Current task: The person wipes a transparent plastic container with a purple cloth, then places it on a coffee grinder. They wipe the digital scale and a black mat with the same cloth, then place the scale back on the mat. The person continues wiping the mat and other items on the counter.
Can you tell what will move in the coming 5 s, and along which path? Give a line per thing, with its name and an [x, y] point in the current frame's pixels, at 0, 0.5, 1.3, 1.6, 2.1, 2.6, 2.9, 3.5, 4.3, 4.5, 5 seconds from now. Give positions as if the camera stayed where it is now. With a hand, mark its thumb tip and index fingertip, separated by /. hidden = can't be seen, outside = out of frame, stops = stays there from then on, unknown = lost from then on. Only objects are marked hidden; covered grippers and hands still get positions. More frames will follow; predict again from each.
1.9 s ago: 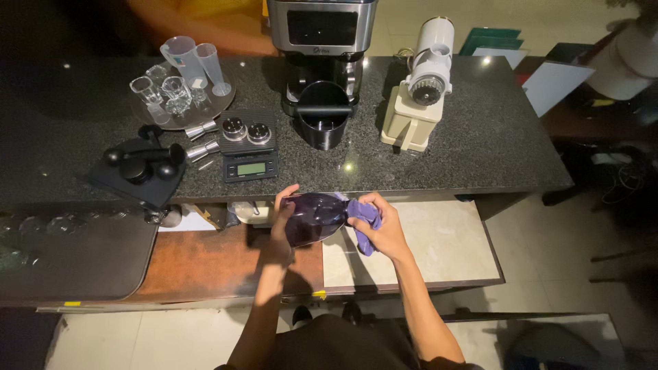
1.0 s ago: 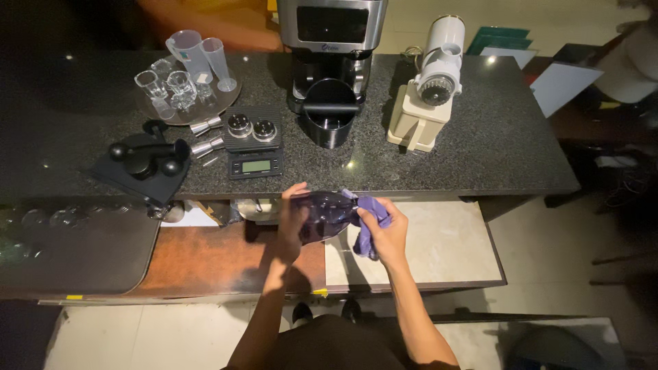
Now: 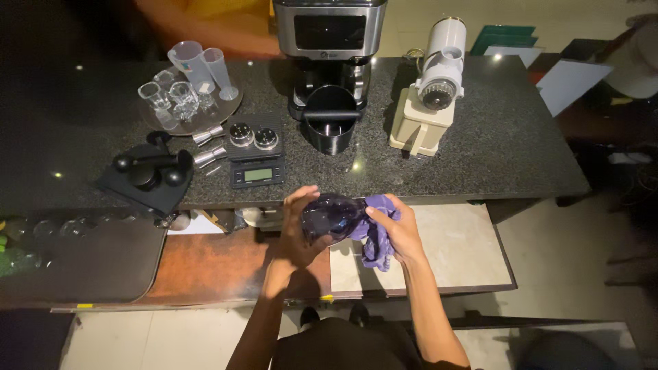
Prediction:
tinted transparent grinder hopper: [331, 217] [339, 196] [325, 189] [340, 196] [333, 190] [338, 185] [340, 187] [338, 190] [335, 179] [335, 180] [342, 183]
purple checked cloth: [377, 230] [384, 206] [362, 236] [376, 239] [388, 217] [376, 220] [384, 217] [376, 226] [364, 222] [367, 230] [383, 249]
left hand: [331, 240]/[315, 196] [314, 200]/[286, 185] [347, 207]/[328, 183] [363, 229]/[320, 181] [334, 198]/[326, 185] [337, 199]/[328, 182] [359, 213]/[326, 173] [349, 203]/[336, 185] [349, 196]/[318, 171] [349, 195]/[326, 166] [343, 202]/[335, 171]
right hand: [368, 211]/[371, 205] [377, 201]/[385, 194] [363, 213]/[367, 206] [388, 204]/[385, 197] [395, 209]/[411, 201] [383, 216]/[382, 205] [389, 211]/[390, 202] [385, 215]/[386, 208] [365, 221]/[376, 194] [374, 224]/[373, 197] [392, 224]/[371, 206]

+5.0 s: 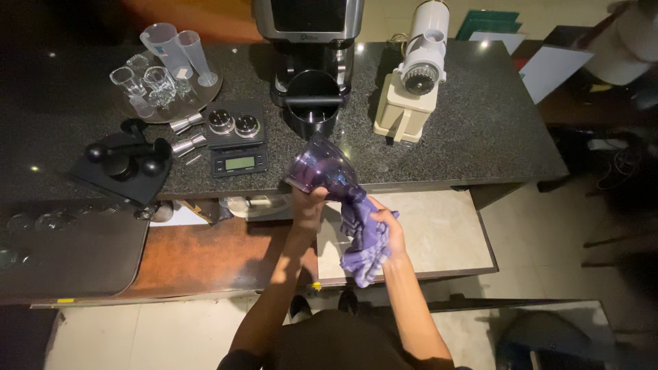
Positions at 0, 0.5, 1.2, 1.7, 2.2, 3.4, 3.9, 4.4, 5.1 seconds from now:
tinted transparent grinder hopper: [323, 173] [337, 177] [362, 189] [370, 182] [352, 182] [362, 189] [370, 192] [387, 198] [375, 154]
purple checked cloth: [366, 238] [385, 201] [379, 235] [446, 179] [372, 179] [365, 200] [374, 205] [397, 220] [480, 175]
left hand: [324, 193]/[317, 161] [351, 206]/[323, 161] [387, 228]/[355, 165] [380, 201]/[351, 157] [367, 196]/[357, 158] [362, 209]/[372, 185] [356, 212]/[377, 183] [375, 215]/[396, 185] [376, 164]/[365, 133]
right hand: [374, 214]/[353, 196] [404, 198]/[404, 178] [392, 184]/[378, 186] [460, 195]/[479, 166] [370, 199]/[370, 173] [365, 192]/[364, 192] [358, 216]/[361, 202] [372, 218]/[382, 203] [513, 175]/[494, 156]

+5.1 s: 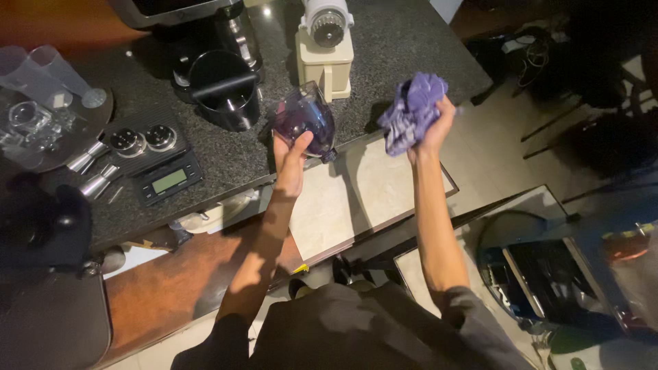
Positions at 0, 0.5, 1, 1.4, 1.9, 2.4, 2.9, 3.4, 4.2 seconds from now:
tinted transparent grinder hopper: [305, 124] [342, 103] [355, 67] outside outside outside stops
purple checked cloth: [413, 111] [404, 76] [382, 64] stops
left hand: [309, 135]/[289, 105] [350, 118]/[332, 89] [366, 102]/[328, 44] [353, 15]/outside outside outside outside outside outside
right hand: [444, 100]/[422, 87] [393, 88]/[413, 67] [405, 74]/[406, 30] outside outside outside outside outside outside

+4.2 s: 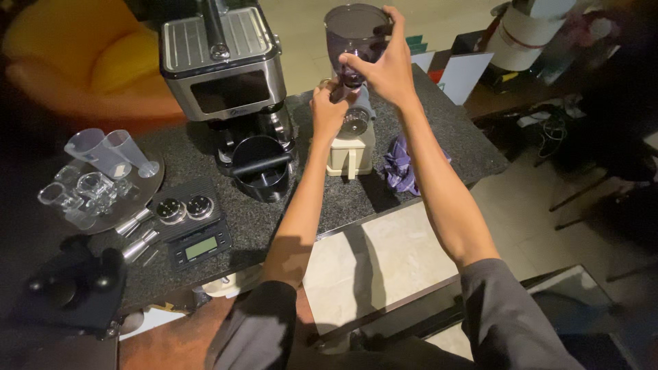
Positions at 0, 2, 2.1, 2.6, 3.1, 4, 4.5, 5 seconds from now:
right hand: [342, 60]/[385, 6] [354, 68]/[364, 31] [362, 69]/[366, 25] [342, 62]/[361, 17] [350, 62]/[361, 6] [367, 61]/[376, 8] [350, 57]/[386, 13] [361, 64]/[375, 12]

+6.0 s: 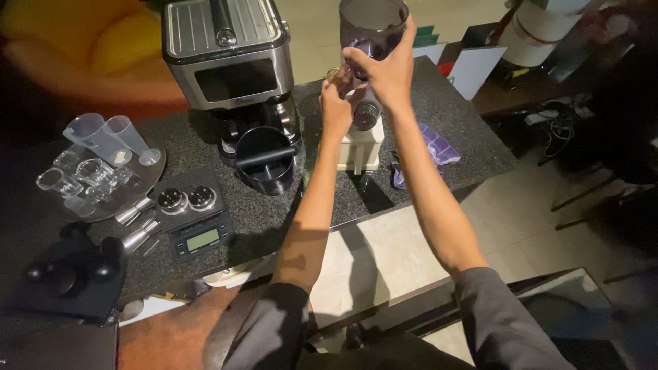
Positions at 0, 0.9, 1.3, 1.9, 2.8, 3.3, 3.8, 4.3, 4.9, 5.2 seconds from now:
tinted transparent grinder hopper: [371, 34] [370, 27] [372, 34] [369, 29] [381, 28] [374, 31] [374, 28] [381, 15] [372, 26] [372, 29]
left hand: [366, 88]/[350, 62] [352, 78]/[345, 62] [370, 88]/[351, 61] [366, 87]/[349, 62] [366, 89]/[355, 69] [370, 88]/[354, 64] [371, 68]/[346, 33] [371, 56]/[349, 22] [355, 72]/[346, 40] [354, 71]/[348, 47]
right hand: [346, 54]/[397, 9] [341, 56]/[400, 22] [374, 77]/[377, 35] [355, 64]/[393, 16] [374, 50]/outside [364, 56]/[393, 7] [365, 53]/[390, 9] [373, 41]/outside [364, 51]/[392, 6] [359, 50]/[396, 10]

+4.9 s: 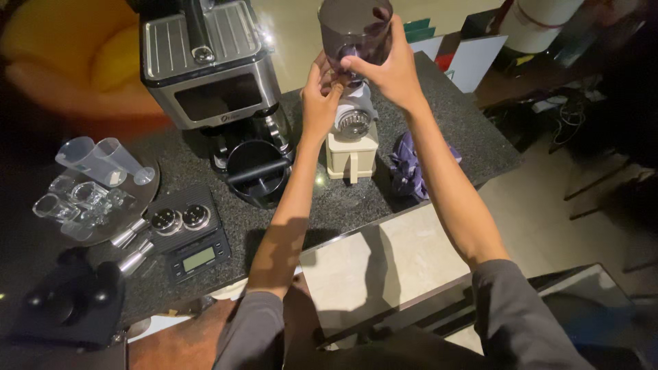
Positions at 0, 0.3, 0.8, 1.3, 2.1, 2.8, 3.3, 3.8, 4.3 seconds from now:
tinted transparent grinder hopper: [355, 33] [356, 35] [356, 40] [348, 42] [352, 49] [351, 43] [354, 37] [359, 40] [359, 40]
left hand: [342, 80]/[329, 48] [341, 79]/[333, 54] [365, 95]/[341, 59] [356, 94]/[330, 62] stops
right hand: [346, 61]/[373, 10] [341, 61]/[378, 15] [369, 60]/outside [350, 64]/[369, 21] [345, 61]/[367, 40] [317, 39]/[347, 25] [352, 48]/outside [333, 27]/outside [366, 40]/[369, 9]

